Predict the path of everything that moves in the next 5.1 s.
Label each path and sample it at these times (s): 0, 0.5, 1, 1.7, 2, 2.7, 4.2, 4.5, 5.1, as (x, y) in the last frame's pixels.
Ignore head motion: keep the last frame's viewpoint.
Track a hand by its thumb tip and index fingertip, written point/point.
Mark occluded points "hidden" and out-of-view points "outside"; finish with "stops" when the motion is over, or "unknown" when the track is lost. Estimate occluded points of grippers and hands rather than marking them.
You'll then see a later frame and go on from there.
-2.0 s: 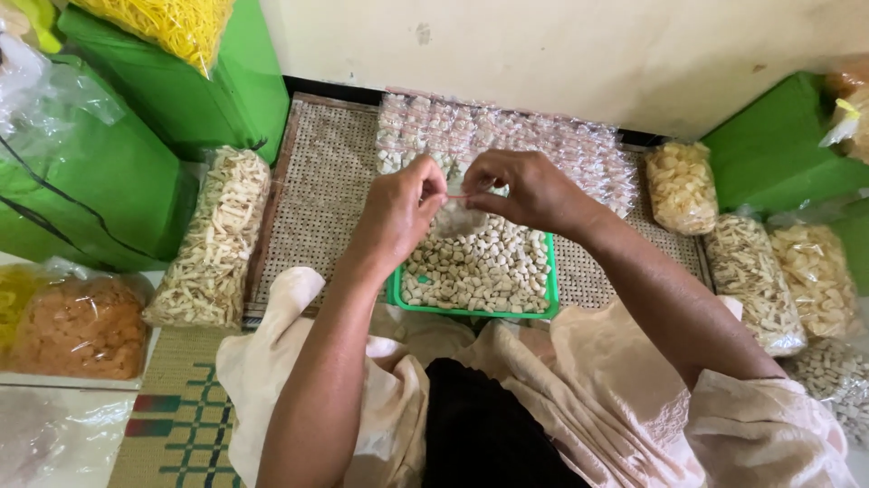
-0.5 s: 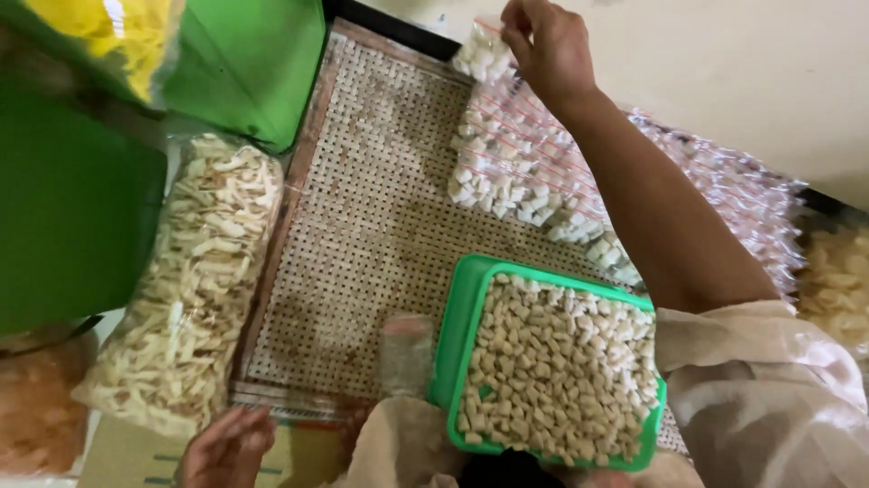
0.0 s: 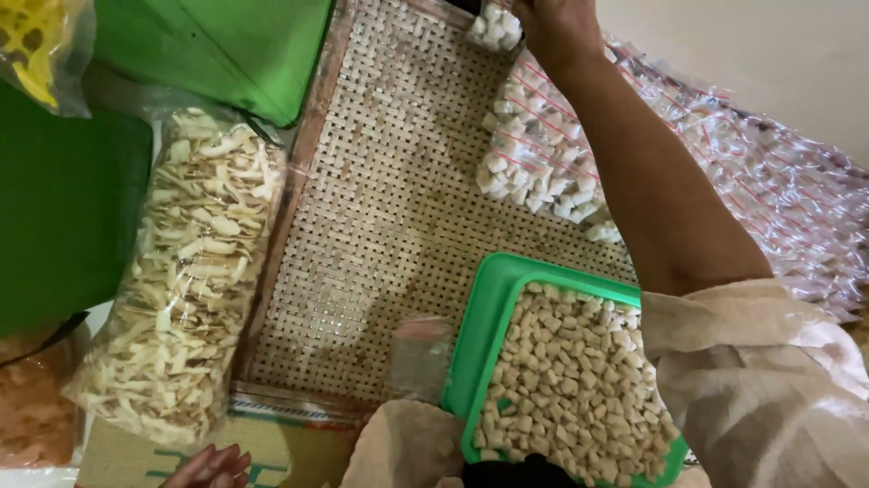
small clear zip bag with red seal: hidden hidden hidden hidden hidden (418, 328) outside outside outside
left hand: (217, 467)/(223, 446) (229, 473)/(228, 439) (243, 443)/(236, 414) (396, 319)/(381, 281) (395, 323)/(393, 300) (405, 335)/(405, 321) outside outside outside
right hand: (514, 0)/outside (530, 15)/(519, 10) (561, 22)/(552, 12) outside outside outside outside outside outside

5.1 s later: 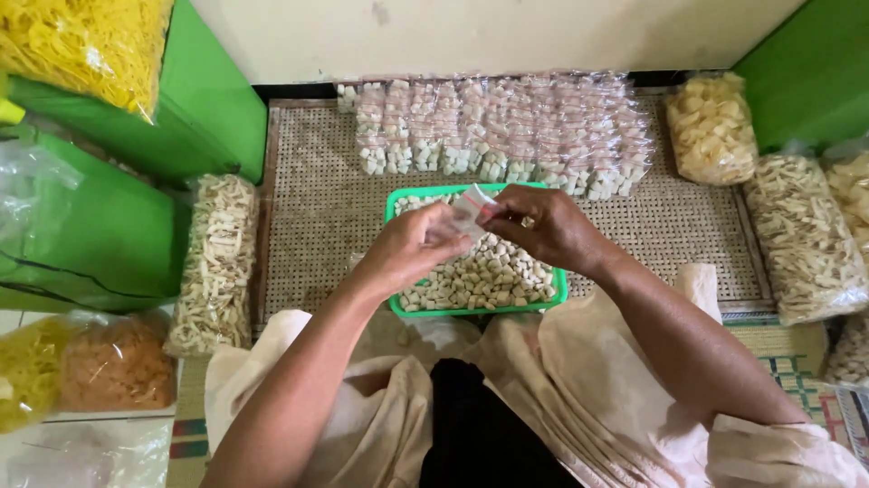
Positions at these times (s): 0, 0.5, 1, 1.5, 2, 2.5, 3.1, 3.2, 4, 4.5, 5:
small clear zip bag with red seal: (462, 220) (455, 228) (450, 226) (445, 225) (433, 212) (444, 219) (444, 213) (448, 212) (452, 239) (449, 245) (456, 222)
left hand: (470, 245)/(462, 233) (454, 240)/(438, 206) (453, 246)/(459, 241) (420, 230)/(422, 234) (410, 223)/(405, 224) (419, 227)/(414, 233) (420, 234)/(417, 231) (422, 232)/(419, 229) (432, 239)/(434, 243) (433, 242)/(435, 238) (427, 231)/(426, 234)
right hand: (491, 228)/(486, 221) (485, 227)/(482, 225) (475, 239)/(472, 237) (493, 231)/(486, 225) (531, 304)/(500, 299) (507, 256)/(474, 241) (496, 275)/(493, 267) (497, 275)/(494, 270) (458, 216)/(454, 211) (461, 220)/(448, 220) (477, 233)/(468, 205)

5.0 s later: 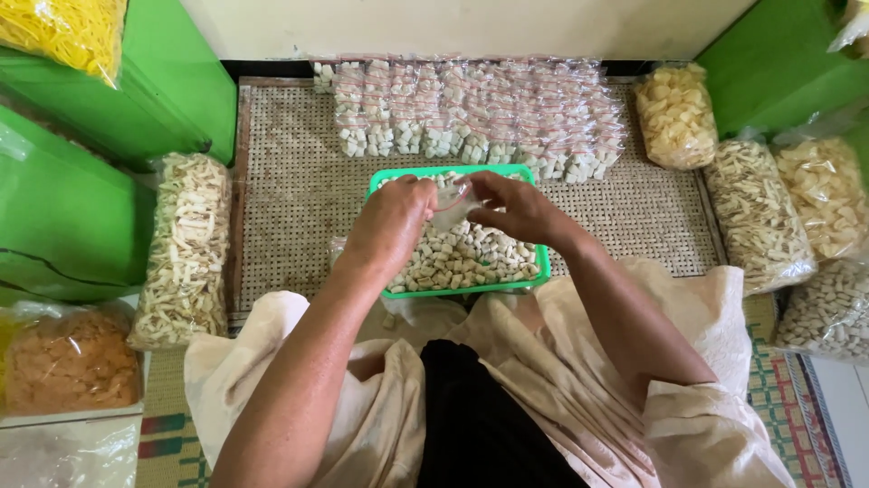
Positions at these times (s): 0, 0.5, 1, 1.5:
small clear zip bag with red seal: (454, 203) (439, 189) (429, 178) (423, 179)
left hand: (424, 212)/(423, 216) (414, 189)/(411, 199) (400, 182)/(399, 194) (388, 185)/(393, 189)
right hand: (475, 215)/(465, 186) (456, 201)/(451, 194) (443, 229)/(436, 222) (435, 269)/(433, 262)

